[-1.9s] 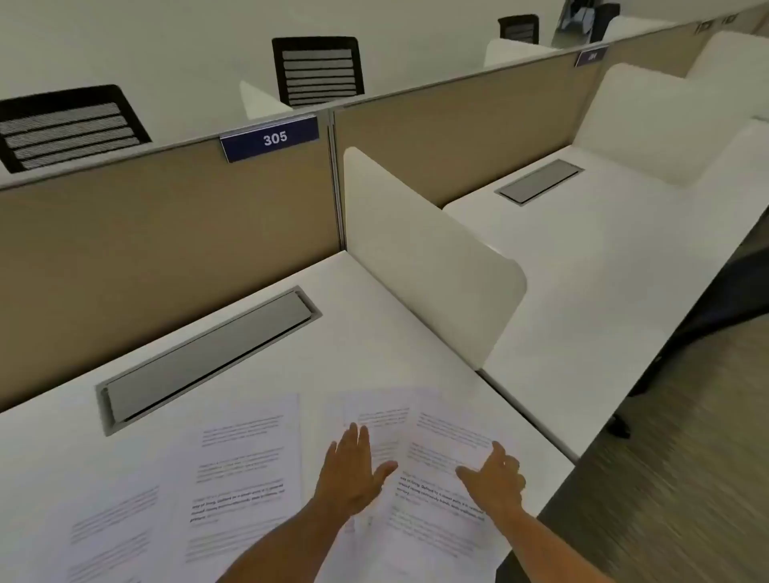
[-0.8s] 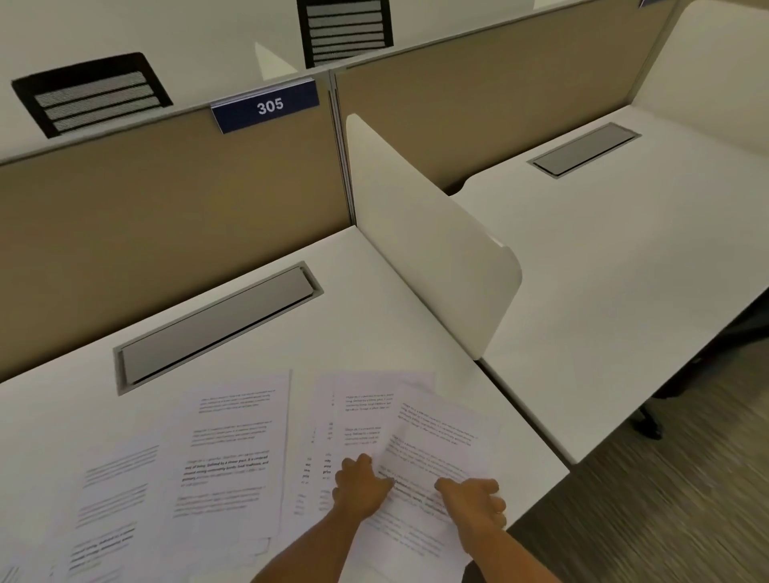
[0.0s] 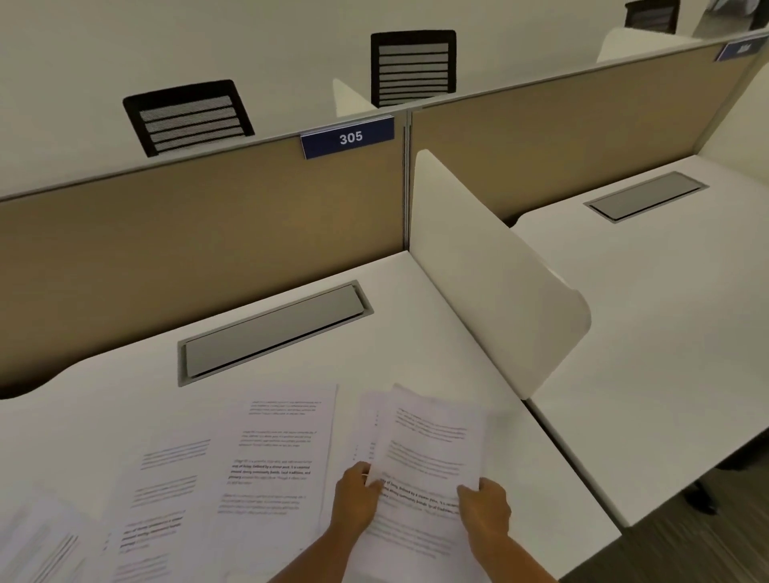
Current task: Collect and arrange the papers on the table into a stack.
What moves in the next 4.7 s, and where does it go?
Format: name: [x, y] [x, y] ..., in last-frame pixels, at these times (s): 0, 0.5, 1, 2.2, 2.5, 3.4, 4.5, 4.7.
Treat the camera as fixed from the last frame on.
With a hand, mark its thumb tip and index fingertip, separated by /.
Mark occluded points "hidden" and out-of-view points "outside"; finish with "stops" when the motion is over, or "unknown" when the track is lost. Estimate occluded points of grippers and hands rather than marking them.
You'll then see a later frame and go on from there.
stack of printed white papers: [423, 484] [411, 478] [400, 475] [347, 499] [308, 513] [258, 479] stops
left hand: [380, 482]/[381, 477] [369, 471]/[355, 456] [369, 462]/[346, 442] [322, 492]/[325, 472] [273, 489]/[268, 471] [223, 468]/[232, 460] [227, 460]/[213, 442] [223, 462]/[223, 449]
right hand: [466, 495]/[459, 497] [443, 491]/[476, 486] [433, 486]/[470, 484] [381, 489]/[383, 485] [360, 506]/[358, 491] [292, 478]/[284, 475] [287, 463]/[322, 457] [280, 470]/[307, 469]

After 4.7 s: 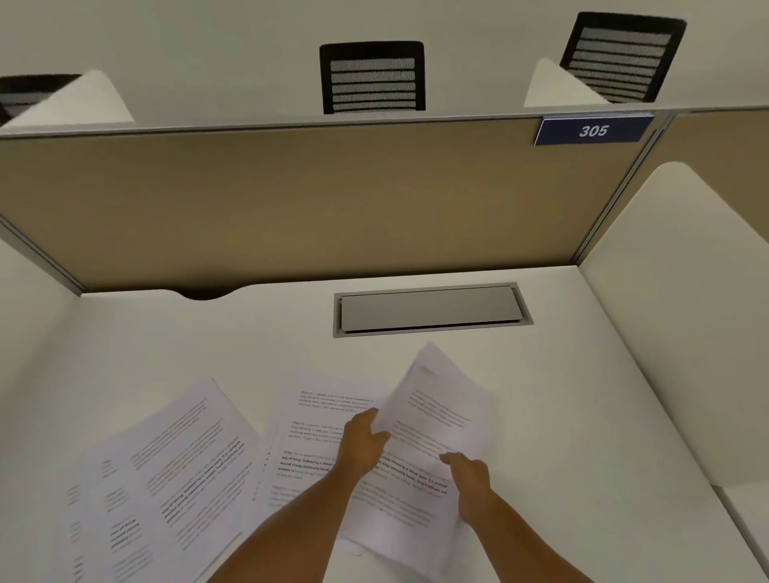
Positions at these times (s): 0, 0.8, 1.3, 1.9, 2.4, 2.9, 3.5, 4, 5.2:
stack of printed white papers: [416, 459] [380, 452] [322, 475] [322, 471] [319, 470] [308, 487] [256, 540] [187, 517] [188, 497]
left hand: [386, 433]/[383, 418] [337, 444]/[334, 425] [287, 451]/[280, 435] [291, 445]/[275, 426] [293, 444]/[269, 425] [272, 469]/[273, 456] [211, 561]/[209, 528] [134, 538]/[140, 516] [132, 505]/[113, 508]
right hand: [436, 461]/[453, 467] [419, 452]/[421, 439] [356, 464]/[349, 446] [348, 460]/[376, 450] [341, 452]/[380, 446] [343, 488]/[351, 481] [293, 500]/[301, 491] [211, 478]/[222, 463] [204, 449]/[227, 435]

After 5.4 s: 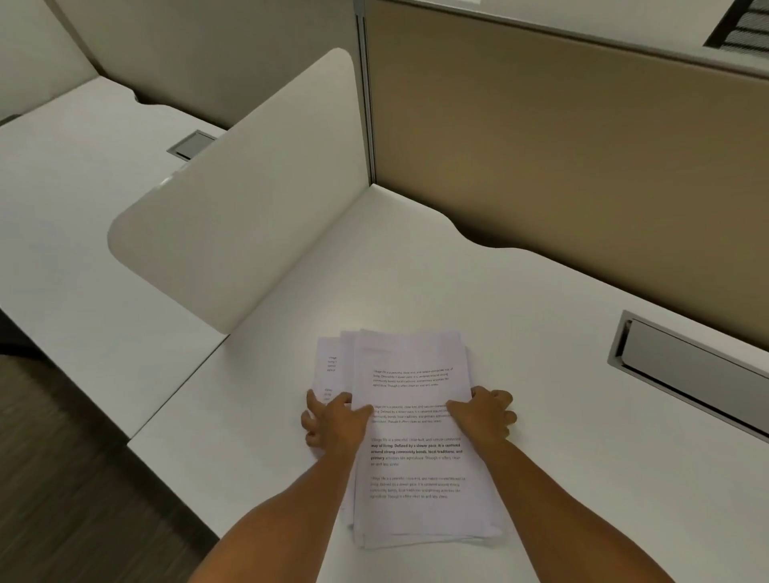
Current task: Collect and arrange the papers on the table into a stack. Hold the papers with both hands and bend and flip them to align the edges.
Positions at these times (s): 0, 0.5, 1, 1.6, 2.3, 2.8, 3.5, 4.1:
stack of printed white papers: [416, 435] [411, 441] [413, 456] [398, 454] [434, 441] [540, 489] [544, 522] [540, 494]
left hand: [374, 407]/[357, 402] [369, 410]/[354, 411] [384, 421]/[360, 400] [369, 420]/[360, 402] [395, 417]/[393, 393] [481, 470]/[475, 446] [496, 502]/[499, 474] [492, 469]/[487, 438]
right hand: [450, 405]/[466, 400] [450, 408]/[479, 397] [446, 428]/[449, 414] [419, 422]/[444, 405] [490, 426]/[495, 402] [615, 510]/[620, 516] [587, 533]/[597, 510] [595, 505]/[607, 486]

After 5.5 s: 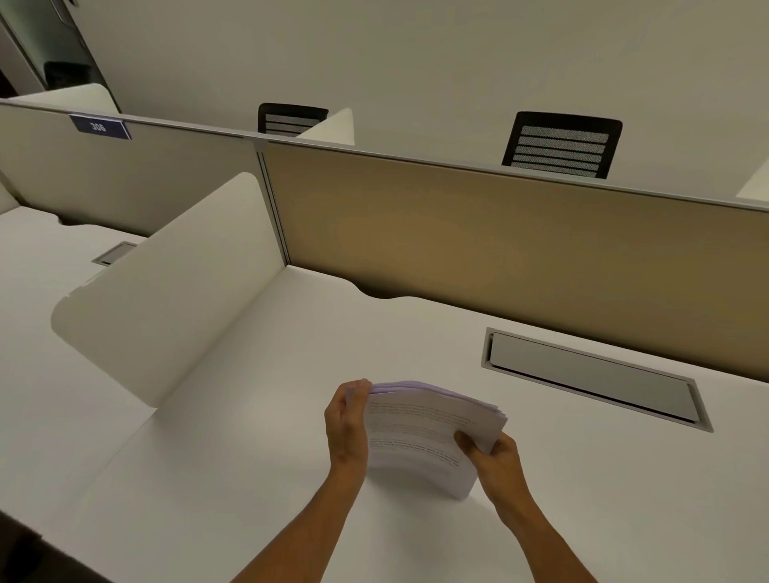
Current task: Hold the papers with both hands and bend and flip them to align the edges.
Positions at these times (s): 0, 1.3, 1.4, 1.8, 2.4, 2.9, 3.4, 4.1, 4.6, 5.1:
stack of printed white papers: [421, 435] [425, 435] [423, 435] [426, 436] [428, 440] [453, 466] [463, 476] [439, 460] [441, 453] [442, 463]
left hand: [364, 384]/[377, 389] [389, 418]/[385, 400] [392, 424]/[386, 403] [395, 431]/[393, 415] [395, 448]/[395, 433] [390, 399]/[344, 336] [415, 431]/[420, 431] [382, 442]/[386, 434] [386, 451]/[389, 437] [386, 458]/[383, 441]
right hand: [457, 434]/[455, 420] [467, 415]/[455, 412] [451, 430]/[450, 416] [453, 443]/[449, 424] [456, 451]/[454, 437] [473, 445]/[464, 445] [482, 448]/[485, 453] [495, 473]/[491, 455] [496, 468]/[497, 449] [496, 476]/[496, 456]

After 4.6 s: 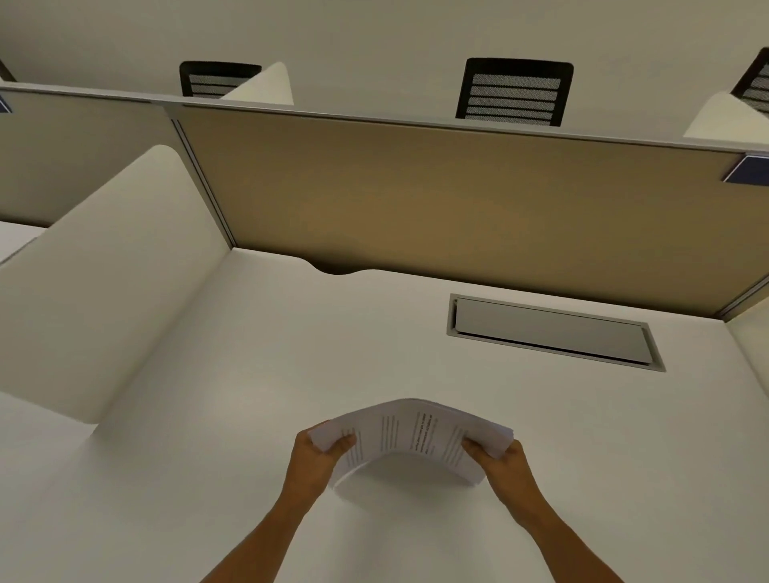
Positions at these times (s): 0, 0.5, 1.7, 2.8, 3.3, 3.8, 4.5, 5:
stack of printed white papers: [408, 435] [411, 443] [423, 431] [424, 435] [415, 418] [406, 425] stops
left hand: [351, 440]/[352, 427] [353, 447]/[348, 429] [351, 428]/[306, 381] [398, 412]/[397, 402] [380, 396]/[380, 389] [376, 420]/[367, 397] [380, 437]/[372, 412] [382, 443]/[373, 419]
right hand: [465, 441]/[464, 423] [466, 448]/[465, 428] [482, 416]/[478, 424] [474, 407]/[464, 399] [453, 402]/[447, 386] [435, 416]/[435, 395] [430, 426]/[429, 404] [432, 432]/[433, 412]

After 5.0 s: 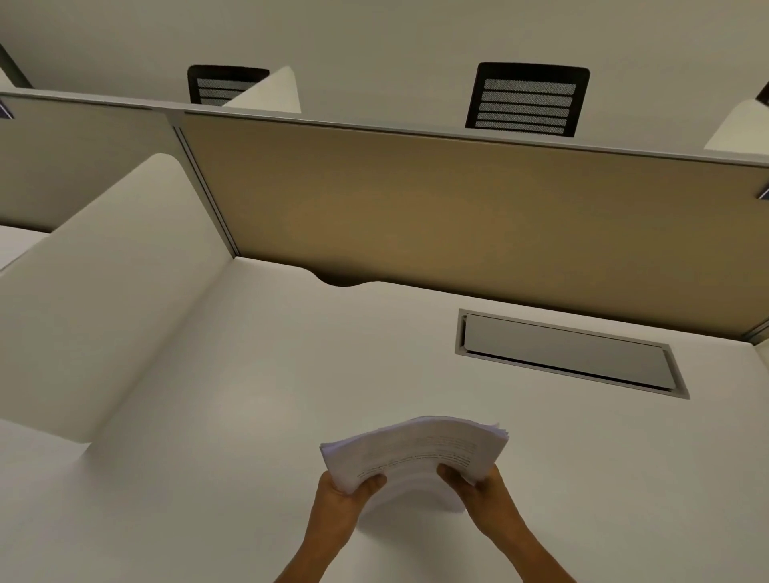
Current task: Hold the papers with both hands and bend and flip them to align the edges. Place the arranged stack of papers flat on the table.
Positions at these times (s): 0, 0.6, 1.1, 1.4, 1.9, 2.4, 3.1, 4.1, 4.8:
stack of printed white papers: [412, 462] [425, 454] [431, 500] [438, 496] [403, 449] [376, 419] [282, 366] [242, 309] [244, 310]
left hand: [385, 481]/[376, 453] [351, 457]/[340, 429] [418, 488]/[411, 436] [412, 459]/[405, 455] [353, 425]/[362, 429] [326, 422]/[332, 417] [228, 412]/[226, 410] [205, 328]/[202, 326] [208, 328]/[187, 317]
right hand: [439, 468]/[440, 445] [449, 443]/[440, 428] [432, 462]/[428, 434] [429, 467]/[430, 436] [530, 364]/[517, 349] [435, 440]/[428, 422] [329, 380]/[323, 374] [266, 324]/[265, 323] [278, 333]/[285, 336]

